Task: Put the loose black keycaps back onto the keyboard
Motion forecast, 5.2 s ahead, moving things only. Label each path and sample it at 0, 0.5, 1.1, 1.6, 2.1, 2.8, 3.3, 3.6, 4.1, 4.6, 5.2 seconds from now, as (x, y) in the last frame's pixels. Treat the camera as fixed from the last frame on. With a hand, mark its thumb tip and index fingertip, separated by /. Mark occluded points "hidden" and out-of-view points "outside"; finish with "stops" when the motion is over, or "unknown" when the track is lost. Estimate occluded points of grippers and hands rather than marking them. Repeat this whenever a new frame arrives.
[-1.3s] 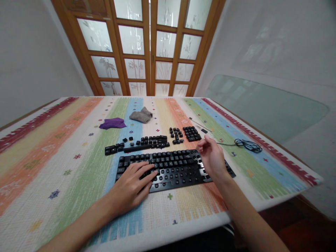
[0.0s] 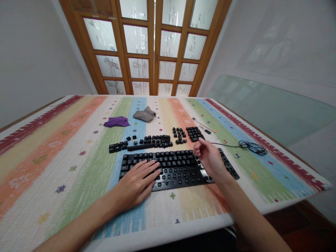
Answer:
black keycap: (154, 137) (154, 137) (149, 137) (146, 137) (159, 149) (166, 170) (166, 169) (165, 171) stops
left hand: (151, 182)/(163, 173) (151, 184)/(162, 172) (151, 184)/(162, 174) (152, 184)/(162, 173) (152, 184)/(162, 173) (151, 173)/(160, 166) (155, 162)/(162, 156) (150, 163)/(156, 158) (149, 166)/(157, 160) (152, 170)/(160, 166) (153, 173)/(162, 169)
right hand: (199, 138)/(199, 149) (166, 140)/(166, 146) (151, 134)/(149, 135) (143, 135)/(146, 137) (160, 149)/(160, 152) (167, 172)/(165, 170) (169, 171)/(165, 168) (168, 172)/(164, 170) (168, 171)/(165, 172) (170, 172)/(166, 175) (170, 172)/(166, 176)

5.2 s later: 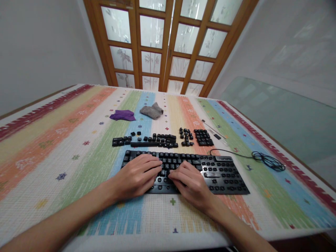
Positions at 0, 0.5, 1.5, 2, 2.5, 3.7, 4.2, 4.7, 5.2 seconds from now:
black keycap: hidden hidden (164, 136) (164, 136) (164, 136) hidden (155, 136) (154, 135) (154, 133)
left hand: (155, 174)/(165, 171) (160, 186)/(171, 176) (161, 185)/(171, 176) (162, 185)/(170, 176) (165, 186)/(169, 178) (166, 200)/(174, 177) (166, 205)/(175, 174) (167, 205)/(174, 173) (167, 202)/(173, 173)
right hand: (173, 176)/(168, 180) (174, 176)/(167, 179) (173, 174)/(170, 172) (173, 175)/(170, 172) (170, 180)/(169, 179) (160, 134)/(158, 135) (155, 133)/(153, 136) (152, 132)/(153, 133) (152, 128)/(154, 132)

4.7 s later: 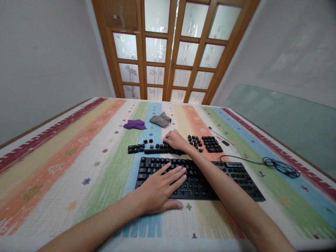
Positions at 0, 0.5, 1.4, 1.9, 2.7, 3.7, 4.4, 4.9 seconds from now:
black keycap: (165, 142) (166, 140) (189, 173) (191, 197) (189, 206) (190, 178) stops
left hand: (184, 209)/(188, 178) (184, 207)/(187, 178) (184, 201)/(189, 176) (184, 201)/(188, 176) (181, 193)/(185, 171) stops
right hand: (163, 140)/(164, 140) (163, 136)/(165, 140) (190, 176)/(189, 177) (194, 180)/(191, 182) (186, 215)/(187, 208) (189, 180)/(186, 178) (191, 182)/(188, 176) (190, 181)/(185, 178)

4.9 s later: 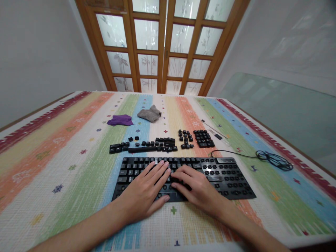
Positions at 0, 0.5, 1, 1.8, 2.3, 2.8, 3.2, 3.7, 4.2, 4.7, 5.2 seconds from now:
black keycap: hidden hidden hidden hidden hidden hidden hidden (166, 140) (166, 140) (161, 140) (158, 141)
left hand: (167, 197)/(171, 173) (168, 197)/(172, 172) (167, 197)/(172, 173) (168, 198)/(173, 174) (167, 197)/(172, 174) (167, 197)/(172, 174) (167, 197)/(172, 174) (167, 196)/(174, 174) (166, 195)/(177, 179) (167, 197)/(174, 178) (167, 198)/(174, 178)
right hand: (175, 183)/(170, 179) (176, 183)/(172, 182) (176, 182)/(172, 183) (180, 180)/(176, 185) (177, 181)/(172, 182) (178, 181)/(174, 184) (178, 181)/(177, 186) (175, 183)/(176, 186) (179, 166)/(181, 170) (164, 142)/(163, 144) (157, 138)/(157, 140)

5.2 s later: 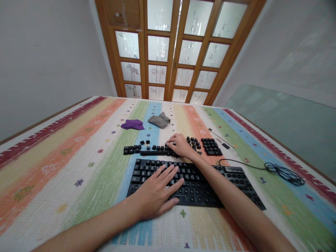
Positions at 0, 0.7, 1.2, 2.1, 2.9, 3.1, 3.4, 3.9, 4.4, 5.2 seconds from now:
black keycap: (167, 146) (179, 148) (200, 162) (190, 179) stops
left hand: (177, 201)/(183, 182) (177, 200)/(184, 181) (176, 198)/(184, 179) (182, 186)/(187, 174) stops
right hand: (166, 143)/(166, 145) (178, 147)/(176, 150) (200, 163)/(197, 165) (188, 184)/(187, 185) (189, 185)/(189, 185) (189, 185)/(189, 186) (189, 185)/(189, 186) (189, 184)/(187, 184) (190, 184)/(189, 186) (191, 184)/(190, 186)

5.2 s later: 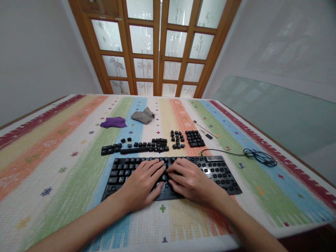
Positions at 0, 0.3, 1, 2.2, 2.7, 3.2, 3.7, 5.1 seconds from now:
black keycap: (161, 140) (161, 140) (161, 140) (161, 140) (157, 140) (153, 140) (152, 140) (159, 148)
right hand: (170, 179)/(170, 181) (170, 179)/(169, 180) (169, 180)/(168, 180) (165, 135)/(164, 137) (163, 140)/(161, 142) (154, 139)/(153, 141) (153, 140)/(149, 139) (162, 150)/(160, 148)

